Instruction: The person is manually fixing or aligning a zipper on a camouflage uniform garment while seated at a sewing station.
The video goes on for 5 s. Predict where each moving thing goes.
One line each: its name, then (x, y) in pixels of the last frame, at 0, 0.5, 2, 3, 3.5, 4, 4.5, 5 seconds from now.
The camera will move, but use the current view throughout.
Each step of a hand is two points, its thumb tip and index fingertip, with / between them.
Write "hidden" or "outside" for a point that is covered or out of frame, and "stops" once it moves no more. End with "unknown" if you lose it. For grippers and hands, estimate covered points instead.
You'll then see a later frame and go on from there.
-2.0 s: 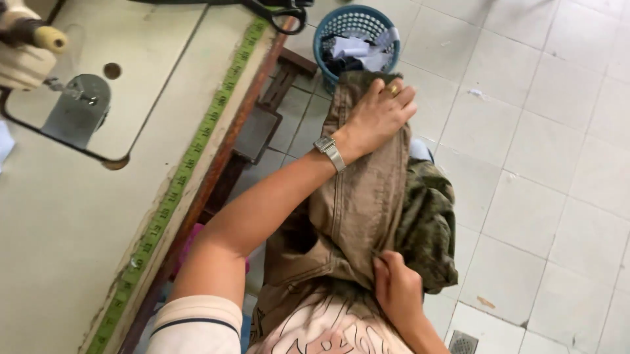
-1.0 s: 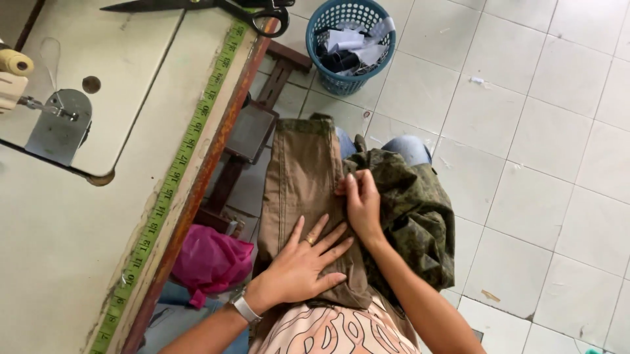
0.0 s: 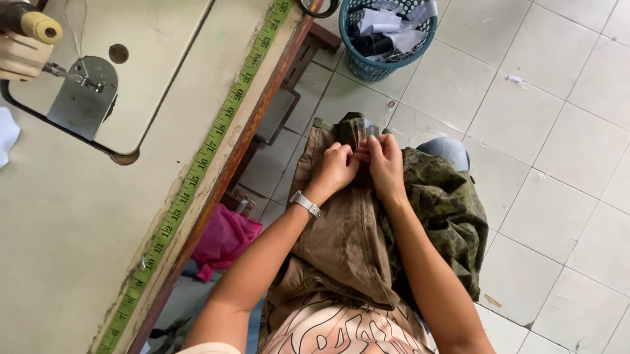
camouflage garment with brown inside: (374, 221) (375, 217) (278, 242) (229, 214) (249, 219) (248, 224) (244, 225) (234, 224)
small metal razor blade: (372, 133) (361, 153) hidden hidden (227, 187) (269, 242) (209, 168) (206, 165)
left hand: (355, 158)/(349, 163) (348, 155)/(346, 162) (87, 183)/(95, 154) (115, 145)/(77, 119) (151, 151)/(137, 146) (183, 179)/(155, 140) (208, 193)/(167, 142) (198, 189)/(164, 141)
right hand: (373, 136)/(369, 141) (362, 158)/(365, 159) (255, 201)/(245, 196) (226, 203)/(224, 204) (230, 191)/(229, 195) (271, 244)/(282, 254) (209, 170)/(217, 177) (205, 166)/(219, 178)

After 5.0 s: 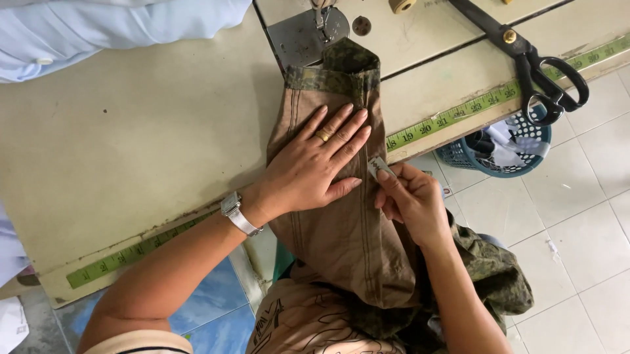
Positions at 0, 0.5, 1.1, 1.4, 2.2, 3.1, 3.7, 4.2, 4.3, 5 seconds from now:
camouflage garment with brown inside: (369, 234) (373, 240) (376, 245) (377, 246) (376, 249) (381, 255) (381, 253) (388, 265) (388, 266) (409, 289)
small metal razor blade: (379, 168) (387, 174) (378, 165) (380, 167) (379, 159) (379, 168) (425, 182) (412, 172) (399, 167) (428, 219)
left hand: (362, 184)/(373, 129) (358, 206)/(375, 150) (364, 184)/(375, 137) (364, 184)/(377, 139) (362, 185)/(375, 142) (345, 144)/(367, 123) (365, 157)/(351, 152) (369, 171)/(359, 174) (368, 175)/(358, 178) (409, 221)/(387, 222)
right hand: (382, 170)/(377, 184) (388, 177)/(383, 193) (383, 169)/(378, 186) (383, 174)/(379, 187) (378, 169)/(377, 181) (383, 178)/(381, 189) (432, 180)/(430, 188) (409, 175)/(405, 176) (394, 175)/(402, 186) (420, 214)/(421, 229)

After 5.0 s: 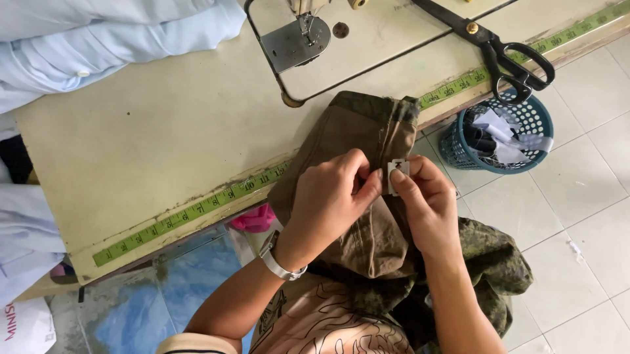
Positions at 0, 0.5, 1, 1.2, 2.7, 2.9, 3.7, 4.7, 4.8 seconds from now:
camouflage garment with brown inside: (384, 236) (392, 216) (479, 220) (503, 247) (442, 260) (450, 265) (470, 265) (459, 268) (456, 270)
small metal razor blade: (398, 174) (412, 154) (624, 229) hidden hidden hidden (524, 300) (530, 295) (519, 283)
left hand: (379, 175)/(362, 178) (381, 174)/(368, 164) (427, 235)/(460, 214) (456, 277)/(490, 276) (405, 295)/(397, 297) (432, 308)/(424, 268) (458, 267)/(471, 269) (487, 273)/(485, 267) (492, 270)/(486, 267)
right hand: (390, 170)/(393, 184) (409, 153)/(408, 163) (619, 232)/(626, 247) outside (516, 287)/(516, 300) (525, 294)/(524, 312) (526, 303)/(523, 309) (535, 296)/(521, 297) (519, 286)/(509, 285)

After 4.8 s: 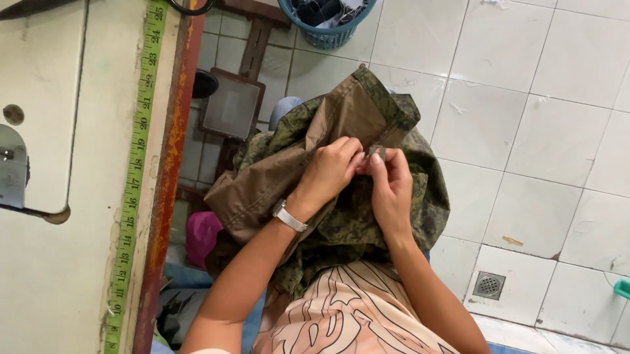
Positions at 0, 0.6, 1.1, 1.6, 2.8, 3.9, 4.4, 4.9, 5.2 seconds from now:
camouflage garment with brown inside: (330, 192) (322, 190) (323, 186) (322, 187) (311, 184) (323, 184) (329, 183) (335, 183) (336, 183)
small metal razor blade: (377, 153) (373, 160) (375, 152) (364, 155) (375, 143) (429, 168) (404, 171) (401, 169) (398, 168)
left hand: (363, 156)/(357, 157) (358, 157)/(354, 159) (360, 148)/(358, 150) (355, 148)/(352, 152) (329, 201)/(342, 180) (393, 172)/(383, 165) (390, 164)/(382, 162) (391, 161)/(386, 162) (392, 161)/(388, 163)
right hand: (378, 157)/(373, 163) (373, 163)/(371, 171) (375, 154)/(378, 161) (362, 157)/(368, 167) (374, 146)/(375, 153) (428, 171)/(423, 174) (405, 174)/(405, 182) (400, 172)/(400, 182) (397, 171)/(400, 181)

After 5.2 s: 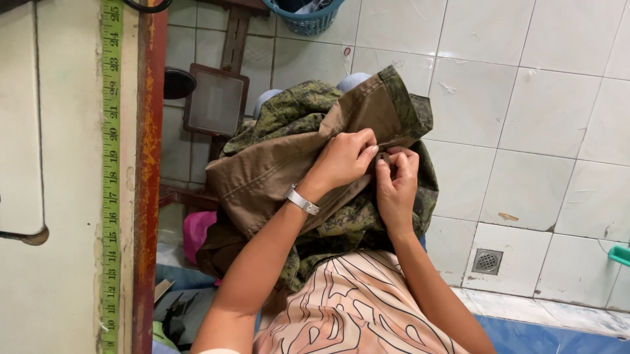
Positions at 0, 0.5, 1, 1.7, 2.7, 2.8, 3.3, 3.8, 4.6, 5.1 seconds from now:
camouflage garment with brown inside: (320, 177) (316, 176) (318, 174) (318, 172) (289, 194) (286, 206) (290, 246) (306, 222) (370, 226) (381, 224)
small metal razor blade: (382, 157) (377, 155) (375, 156) (374, 155) (324, 246) (288, 294) outside (315, 332) (434, 300) hidden
left hand: (375, 150)/(371, 152) (372, 149)/(371, 151) (370, 146)/(369, 150) (370, 145)/(368, 148) outside outside (18, 42)/(18, 25) (89, 28)/(88, 62) (334, 109)/(326, 54) (358, 240)/(362, 180)
right hand: (381, 160)/(385, 170) (376, 159)/(381, 168) (376, 158)/(381, 167) (376, 159)/(379, 167) (343, 248)/(339, 249) (294, 298)/(294, 292) (237, 353)/(237, 351) (321, 276)/(322, 270) (438, 305)/(436, 299) (431, 331)/(420, 315)

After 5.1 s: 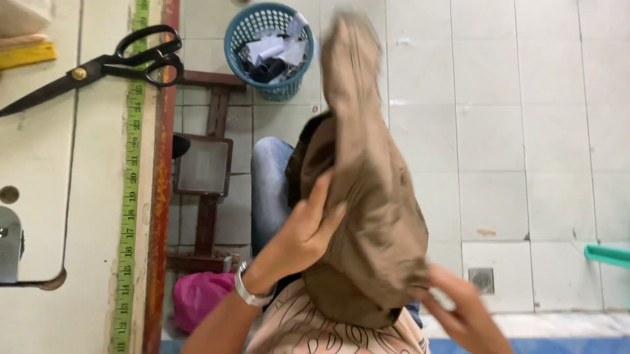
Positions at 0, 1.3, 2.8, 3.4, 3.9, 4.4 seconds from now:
camouflage garment with brown inside: (359, 202) (356, 215) (342, 203) (334, 200) (335, 202) (338, 192)
small metal razor blade: hidden (366, 252) (374, 207) (352, 183) (351, 183) (351, 177)
left hand: (343, 205)/(339, 166) (372, 198)/(371, 184) (337, 159)/(334, 167) (338, 183)/(337, 189) (222, 99)/(225, 104) unknown
right hand: (418, 290)/(407, 281) (371, 258)/(373, 264) (377, 206)/(375, 216) (355, 185)/(357, 187) (353, 186)/(357, 191) (355, 180)/(357, 185)

